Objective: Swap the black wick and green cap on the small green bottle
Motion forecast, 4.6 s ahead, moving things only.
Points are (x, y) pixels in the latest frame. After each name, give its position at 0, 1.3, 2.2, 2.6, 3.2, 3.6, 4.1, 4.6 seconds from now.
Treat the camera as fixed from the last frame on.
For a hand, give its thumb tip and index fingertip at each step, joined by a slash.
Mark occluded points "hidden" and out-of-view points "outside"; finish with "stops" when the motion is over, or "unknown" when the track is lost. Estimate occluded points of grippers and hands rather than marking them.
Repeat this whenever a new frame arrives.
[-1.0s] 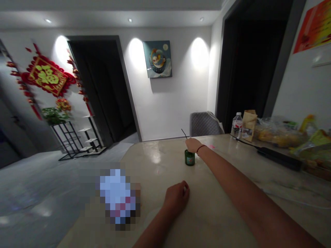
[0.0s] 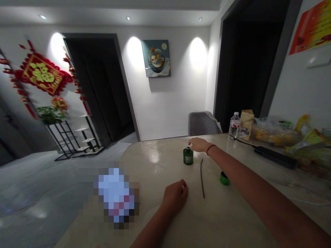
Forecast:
short white wick: (189, 146) hidden hidden (188, 145) (202, 156) (206, 171) (205, 178) (205, 178)
right hand: (192, 148)/(189, 147) (189, 147)/(188, 143) (187, 149)/(188, 148) (189, 141)/(189, 141) (204, 147)/(204, 148) (207, 160)/(207, 161) (203, 162)/(200, 157) (187, 155)/(186, 148)

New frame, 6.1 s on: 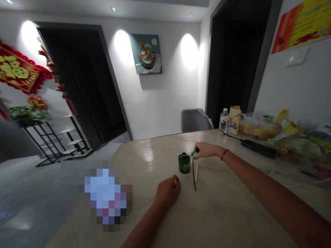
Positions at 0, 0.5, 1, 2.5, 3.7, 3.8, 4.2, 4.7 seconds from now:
green bottle cap: (195, 152) (183, 147) (183, 151) (184, 152) (185, 152) (185, 152) (184, 152) (180, 150)
left hand: (178, 183)/(178, 184) (178, 183)/(178, 184) (176, 181)/(176, 180) (188, 170)/(180, 163) (187, 170)/(181, 164) (186, 170)/(181, 164) (187, 170)/(180, 165) (182, 168)/(174, 158)
right hand: (195, 158)/(194, 155) (181, 149)/(183, 145) (182, 154)/(183, 148) unknown

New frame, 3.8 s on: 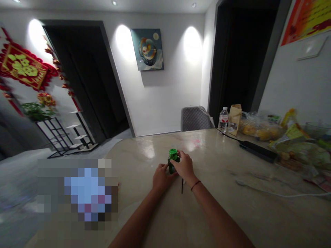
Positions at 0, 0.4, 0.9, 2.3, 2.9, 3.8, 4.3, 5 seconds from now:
small dark green bottle: (173, 165) (172, 165) (170, 162) (170, 163) (170, 165) (170, 165) (169, 165) (170, 185)
green bottle cap: (173, 154) (172, 154) (169, 151) (169, 152) (169, 153) (169, 153) (170, 153) (170, 170)
thin black wick stick: (183, 184) (183, 184) (183, 184) (180, 170) (166, 167) stops
short white wick: (185, 181) (185, 181) (188, 179) (181, 165) (182, 170) stops
left hand: (176, 172)/(171, 166) (176, 172)/(171, 166) (172, 169)/(164, 159) (173, 170)/(167, 164) (169, 179)/(155, 185) (159, 169)/(153, 181) (160, 183)/(155, 195) (164, 190)/(162, 195)
right hand: (172, 161)/(176, 151) (173, 161)/(175, 151) (183, 174)/(186, 168) (182, 170)/(183, 166) (190, 172)/(196, 177) (182, 151)/(183, 162) (168, 159)/(170, 153) (169, 179)/(172, 170)

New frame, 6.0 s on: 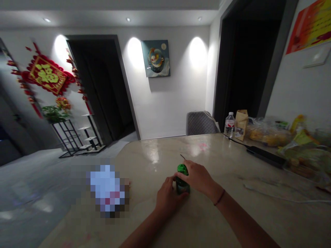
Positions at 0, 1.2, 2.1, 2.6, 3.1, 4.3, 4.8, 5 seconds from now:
green bottle cap: (182, 170) (181, 169) (182, 170) (182, 171) (182, 170) (186, 162) (202, 166) (203, 165)
right hand: (177, 173)/(183, 170) (181, 179)/(178, 182) (186, 176)/(182, 164) (191, 176)/(179, 161) (179, 186)/(175, 160) (183, 170)/(184, 160) (202, 171)/(197, 163) (203, 168)/(199, 164)

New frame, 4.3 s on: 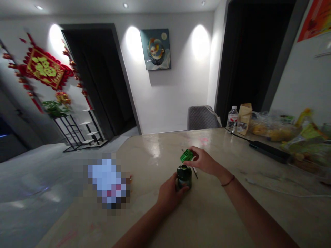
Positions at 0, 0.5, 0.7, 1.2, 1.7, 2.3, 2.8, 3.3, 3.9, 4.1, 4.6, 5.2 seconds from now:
green bottle cap: (187, 156) (203, 161) (205, 160) (206, 163) stops
thin black wick stick: (193, 167) (193, 167) (193, 167) (193, 167) (189, 161) (189, 164) (189, 164) (189, 164) (189, 164) (188, 164) (186, 164) (199, 139)
short white wick: (194, 168) (194, 168) (194, 168) (194, 168) (194, 164) (192, 148) (189, 157) (186, 167) stops
right hand: (184, 164)/(185, 155) (203, 165)/(199, 157) (204, 162)/(200, 158) (202, 161)/(201, 157) (197, 169)/(197, 169) (194, 142)/(195, 145) (184, 153)/(185, 155) (181, 165)/(182, 165) (191, 162)/(191, 164) (193, 169)/(194, 170) (192, 169)/(192, 170) (193, 147)/(193, 143)

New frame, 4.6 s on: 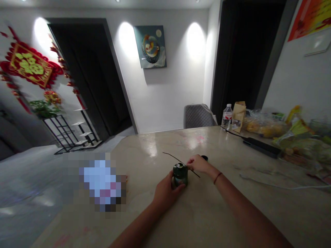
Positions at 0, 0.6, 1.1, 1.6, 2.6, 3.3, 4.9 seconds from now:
small dark green bottle: (180, 175) (181, 175) (180, 175) (180, 175) (179, 176) (175, 169) (177, 153)
thin black wick stick: (182, 163) (194, 137) (180, 155) (175, 154) (181, 153) (180, 150) (180, 139)
left hand: (183, 186)/(177, 174) (183, 185)/(176, 173) (183, 185)/(176, 173) (183, 185)/(177, 173) (177, 186)/(174, 170) (164, 179)/(165, 171) (165, 179)/(168, 173)
right hand: (188, 167)/(188, 168) (188, 146)/(188, 141) (181, 154)/(181, 150) (177, 159)/(176, 153) (186, 185)/(176, 168) (174, 183)/(173, 166) (175, 162)/(177, 155)

